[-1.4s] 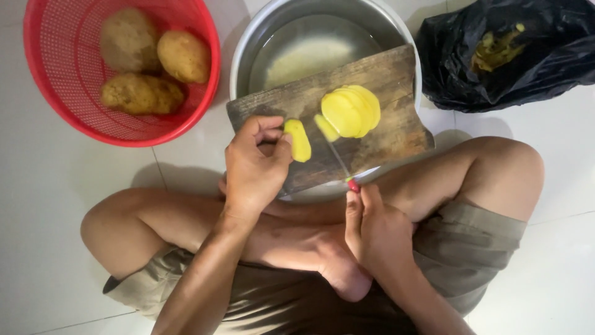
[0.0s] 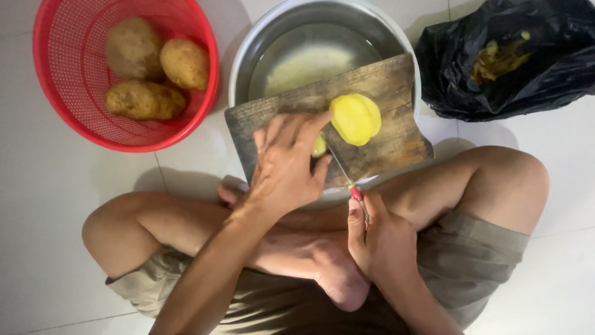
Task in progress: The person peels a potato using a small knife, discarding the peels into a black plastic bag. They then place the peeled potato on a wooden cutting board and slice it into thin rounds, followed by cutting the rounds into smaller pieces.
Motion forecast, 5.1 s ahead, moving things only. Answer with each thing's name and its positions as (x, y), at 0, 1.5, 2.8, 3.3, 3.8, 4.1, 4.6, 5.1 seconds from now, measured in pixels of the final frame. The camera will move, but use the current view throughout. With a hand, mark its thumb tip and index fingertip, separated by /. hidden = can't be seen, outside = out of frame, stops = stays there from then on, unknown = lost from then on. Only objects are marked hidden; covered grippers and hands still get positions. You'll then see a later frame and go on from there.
small knife with red handle: (350, 183) (343, 186) (341, 190) (337, 180) (355, 209) (342, 195) (334, 182) (351, 210)
left hand: (325, 161)/(328, 116) (320, 154)/(320, 147) (319, 154)/(315, 149) (314, 153)/(316, 152) (315, 155)/(314, 153) (312, 155)/(313, 154) stops
right hand: (354, 205)/(357, 191) (350, 212)/(355, 185) (349, 217)/(354, 189) (344, 208)/(346, 180) (364, 240)/(369, 212) (350, 223)/(355, 194) (340, 208)/(345, 181) (357, 238)/(364, 210)

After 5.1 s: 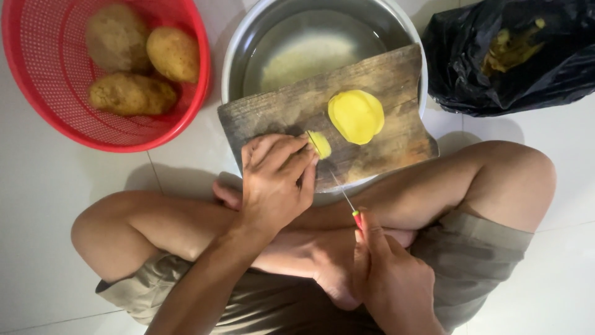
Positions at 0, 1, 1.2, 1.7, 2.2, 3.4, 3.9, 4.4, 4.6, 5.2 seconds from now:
small knife with red handle: (353, 209) (367, 194) (368, 196) (370, 200) (374, 197) (362, 182) (360, 198) (361, 198) (366, 207) (355, 196)
single potato strip: hidden (325, 147) (326, 148) (324, 144) (333, 141) (321, 126) stops
bunch of thin potato pieces: hidden (317, 153) (320, 155) (321, 159) (325, 163) (325, 152) (332, 156) stops
left hand: (312, 155)/(314, 154) (309, 162)/(325, 128) (311, 163)/(323, 134) (313, 168)/(316, 152) (325, 174)/(330, 151) (318, 160)/(323, 150) (322, 161)/(329, 156) (323, 158)/(329, 159) stops
right hand: (360, 238)/(367, 210) (373, 221)/(377, 196) (374, 223)/(377, 197) (375, 227)/(380, 203) (378, 225)/(383, 199) (369, 210)/(375, 183) (367, 226)/(373, 199) (368, 224)/(373, 199) (375, 236)/(379, 208) (362, 224)/(368, 197)

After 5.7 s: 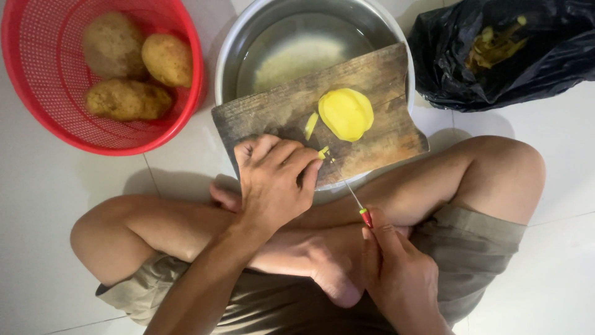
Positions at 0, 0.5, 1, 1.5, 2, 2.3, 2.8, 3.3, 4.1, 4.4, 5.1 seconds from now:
small knife with red handle: (361, 207) (348, 198) (346, 191) (344, 198) (339, 189) (343, 190) (344, 191) (344, 199) (339, 191) stops
peeled potato chunk: hidden hidden hidden hidden (284, 158) hidden hidden hidden hidden (291, 171) (288, 165)
bunch of thin potato pieces: (324, 153) (324, 152) (323, 154) (322, 155) (320, 154) (317, 158) (316, 158) (317, 158) (315, 155) (310, 161) (310, 159)
left hand: (315, 155)/(315, 162) (313, 157)/(315, 161) (310, 160)/(316, 161) (309, 161)/(314, 165) (306, 163)/(313, 167) (318, 165)/(314, 154) (312, 165)/(311, 156) (309, 159)/(311, 161) (306, 163)/(311, 156) (318, 163)/(302, 168) (304, 172)/(302, 160)
right hand: (369, 234)/(373, 207) (356, 226)/(360, 199) (354, 217)/(357, 191) (352, 225)/(357, 197) (347, 216)/(353, 188) (350, 217)/(353, 190) (351, 216)/(356, 190) (351, 226)/(356, 199) (347, 214)/(349, 190) stops

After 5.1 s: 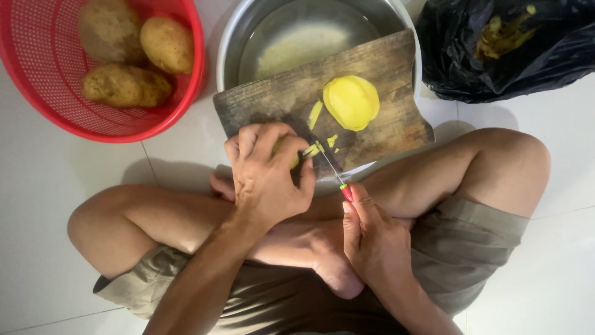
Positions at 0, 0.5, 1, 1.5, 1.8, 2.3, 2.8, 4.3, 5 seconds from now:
small knife with red handle: (341, 182) (344, 189) (344, 189) (343, 185) (342, 191) (339, 186) (342, 192) (361, 184) (363, 148)
wooden cutting board: (324, 105) (324, 105) (324, 105) (324, 105) (324, 105) (324, 105) (324, 105) (319, 103) (316, 93)
peeled potato chunk: (290, 156) (285, 152) (282, 150) (284, 153) (286, 155) (285, 153) (280, 154) (284, 145) (277, 135)
bunch of thin potato pieces: (312, 150) (314, 150) (315, 151) (316, 149) (315, 153) (314, 152) (313, 156) (335, 146) (330, 123)
left hand: (306, 163)/(304, 151) (307, 158)/(305, 154) (307, 155)/(308, 157) (308, 155)/(308, 156) (306, 159)/(305, 157) (305, 156)/(305, 161) (293, 163)/(300, 157) (314, 178)/(300, 135) (308, 169)/(314, 153)
right hand: (350, 208)/(353, 183) (353, 216)/(357, 189) (353, 215)/(358, 188) (351, 210)/(356, 184) (351, 216)/(357, 191) (347, 211)/(350, 186) (352, 217)/(357, 191) (370, 208)/(373, 185) (378, 171)/(373, 151)

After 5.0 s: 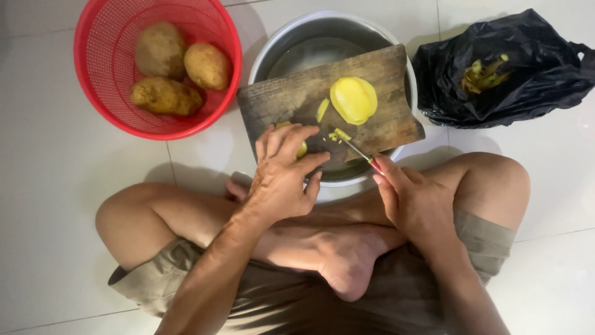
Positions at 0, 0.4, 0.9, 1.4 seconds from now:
small knife with red handle: (367, 158) (370, 183) (379, 174) (381, 182)
peeled potato chunk: (295, 141) (295, 142) (285, 129) (286, 129)
bunch of thin potato pieces: (339, 136) (338, 175) hidden hidden
left hand: (319, 173)/(325, 158) (311, 159)/(319, 139) (323, 172)/(333, 169) (324, 177)/(329, 161)
right hand: (380, 178)/(375, 161) (394, 193)/(381, 181) (400, 182)/(394, 176) (407, 190)/(392, 180)

